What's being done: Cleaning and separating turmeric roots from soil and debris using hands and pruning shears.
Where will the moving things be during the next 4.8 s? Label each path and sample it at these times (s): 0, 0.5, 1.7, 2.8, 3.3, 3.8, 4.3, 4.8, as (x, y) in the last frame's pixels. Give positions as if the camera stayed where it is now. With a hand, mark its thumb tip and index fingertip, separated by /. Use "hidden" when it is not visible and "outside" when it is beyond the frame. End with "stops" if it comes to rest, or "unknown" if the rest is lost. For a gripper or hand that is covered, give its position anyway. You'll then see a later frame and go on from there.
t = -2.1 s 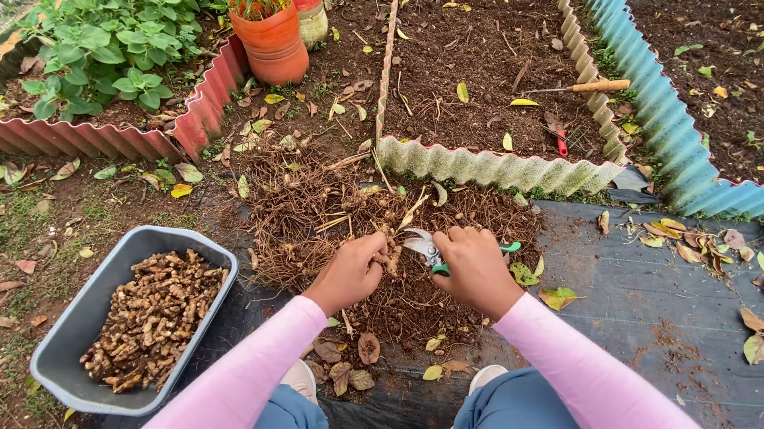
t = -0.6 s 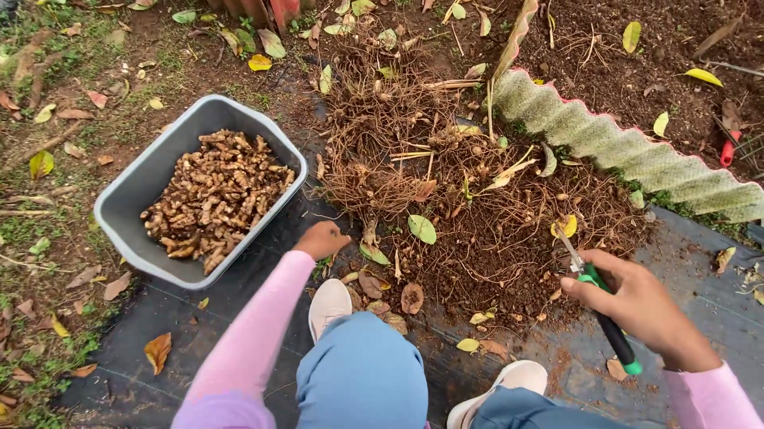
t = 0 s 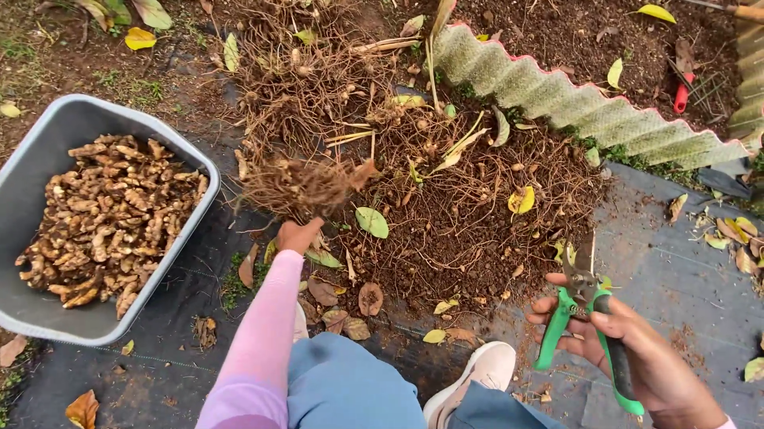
green-handled pruning shears: (581, 307) (668, 351) outside outside outside (546, 318) outside outside
turmeric clump with tangled roots: (298, 191) (307, 207) outside outside outside (454, 358) (423, 384) (420, 332)
left hand: (319, 222)/(306, 238) (287, 196)/(280, 208) (372, 364)/(391, 346) (381, 372)/(359, 349) (380, 377)/(381, 353) (359, 342)/(361, 319) (387, 322)/(360, 310) (412, 312)/(390, 291)
right hand: (598, 312)/(553, 279) (621, 323)/(613, 286) (576, 379)/(550, 333) (523, 414)/(505, 363) outside/(506, 421) (508, 306)/(523, 285) (510, 337)/(499, 342) (470, 296)/(483, 261)

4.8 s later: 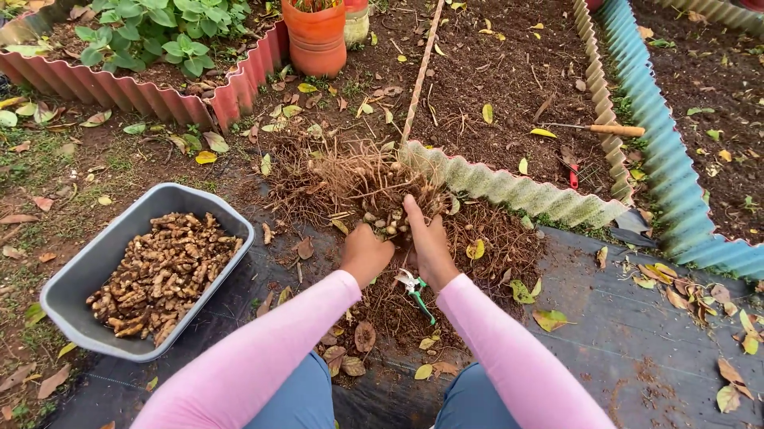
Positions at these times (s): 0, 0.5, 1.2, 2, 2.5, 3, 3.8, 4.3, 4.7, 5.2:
turmeric clump with tangled roots: (382, 197) (381, 193) (384, 191) (386, 193) (386, 194) (380, 198) (402, 185) (400, 178) (411, 171) (406, 173)
left hand: (387, 245)/(373, 238) (398, 240)/(387, 245) (394, 238)/(386, 239) (392, 245)/(388, 248) (391, 247)/(386, 249) (391, 240)/(387, 242) (410, 208)/(379, 187) (400, 187)/(379, 172) (416, 186)/(387, 162) (403, 182)/(382, 167)
right hand: (409, 198)/(426, 213) (403, 200)/(431, 197) (406, 196)/(409, 201) (405, 204)/(427, 193) (405, 208)/(422, 202) (402, 213)/(419, 201) (428, 193)/(444, 178) (408, 193)/(430, 182) (426, 190)/(436, 177) (426, 195)/(434, 174)

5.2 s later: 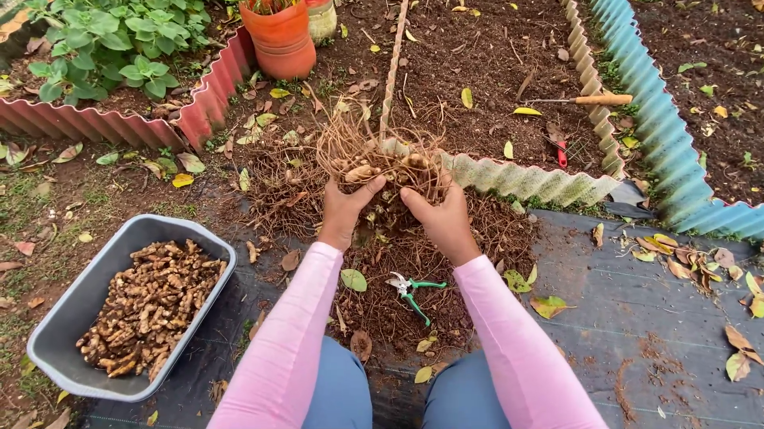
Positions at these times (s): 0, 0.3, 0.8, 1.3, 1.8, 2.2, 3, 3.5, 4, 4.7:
turmeric clump with tangled roots: (382, 169) (377, 175) (377, 188) (368, 175) (380, 175) (358, 190) (384, 185) (376, 190) stops
left hand: (380, 180)/(359, 164) (369, 178)/(328, 181) (346, 168)/(355, 176) (365, 170)/(312, 181) (382, 180)/(347, 162) (335, 169)/(343, 180) (386, 184)/(331, 179) (330, 162)/(349, 168) (358, 182)/(334, 193) (388, 200)/(334, 162)
right hand: (405, 190)/(412, 167) (404, 192)/(431, 174) (426, 180)/(423, 182) (416, 182)/(424, 183) (398, 204)/(408, 192) (378, 213)/(401, 190) (468, 211)/(495, 217) (425, 204)/(440, 186) (404, 186)/(398, 180) (383, 202)/(402, 176)

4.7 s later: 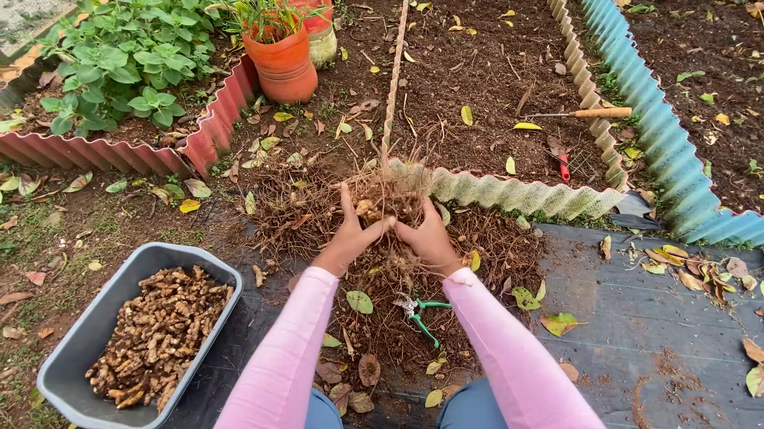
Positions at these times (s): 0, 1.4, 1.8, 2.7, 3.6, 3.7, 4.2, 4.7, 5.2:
left hand: (393, 220)/(338, 183) (346, 190)/(367, 196) (355, 188)/(342, 197) (354, 204)/(343, 195) (364, 207)/(360, 189) (364, 207)/(359, 189) (354, 197)/(330, 176) (364, 208)/(351, 204) (369, 217)/(335, 192)
right hand: (388, 221)/(406, 194) (379, 222)/(401, 213) (435, 197)/(407, 216) (415, 211)/(418, 187) (403, 214)/(405, 198) (403, 214)/(404, 200) (434, 202)/(430, 198) (418, 211)/(415, 197) (387, 223)/(404, 214)

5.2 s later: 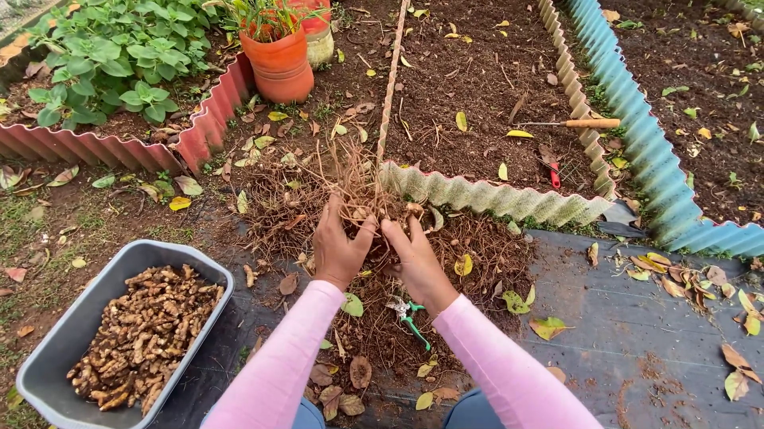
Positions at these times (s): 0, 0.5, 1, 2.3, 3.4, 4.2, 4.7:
turmeric clump with tangled roots: (376, 217) (378, 217) (377, 214) (341, 215) (338, 218) (368, 206) (368, 207)
left hand: (370, 218)/(336, 191) (380, 221)/(356, 214) (383, 217)/(357, 209) (308, 196)/(318, 220) (273, 209)/(301, 218) (339, 192)/(347, 192) (339, 207)/(337, 195)
right hand: (389, 223)/(404, 215) (395, 232)/(408, 221) (396, 232)/(405, 221) (381, 233)/(386, 218) (393, 221)/(395, 217) (384, 218)/(388, 244) (370, 234)/(404, 180)

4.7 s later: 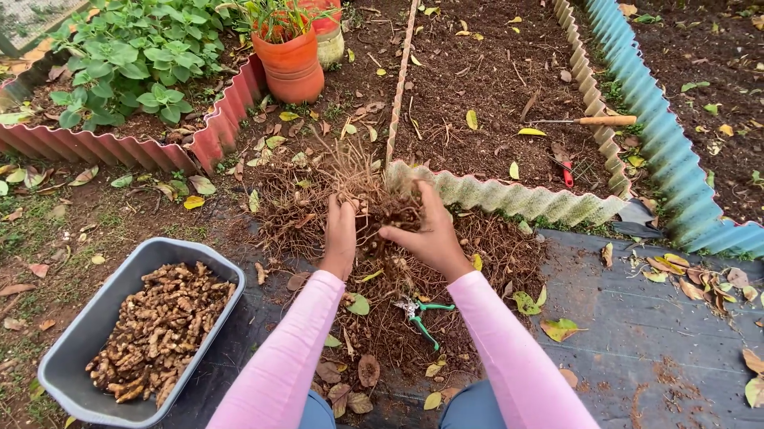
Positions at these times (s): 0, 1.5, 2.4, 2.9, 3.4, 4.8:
turmeric clump with tangled roots: (376, 205) (378, 217) (398, 220) (394, 219) (405, 221) (389, 223)
left hand: (347, 205)/(346, 194) (356, 200)/(353, 193) (386, 263)/(376, 216) (382, 234)/(366, 177) (397, 230)/(383, 202) (369, 212)/(377, 219)
right hand: (377, 232)/(411, 177) (392, 226)/(398, 208) (399, 231)/(421, 173) (403, 244)/(406, 217) (416, 221)/(418, 214) (413, 218)/(436, 215)

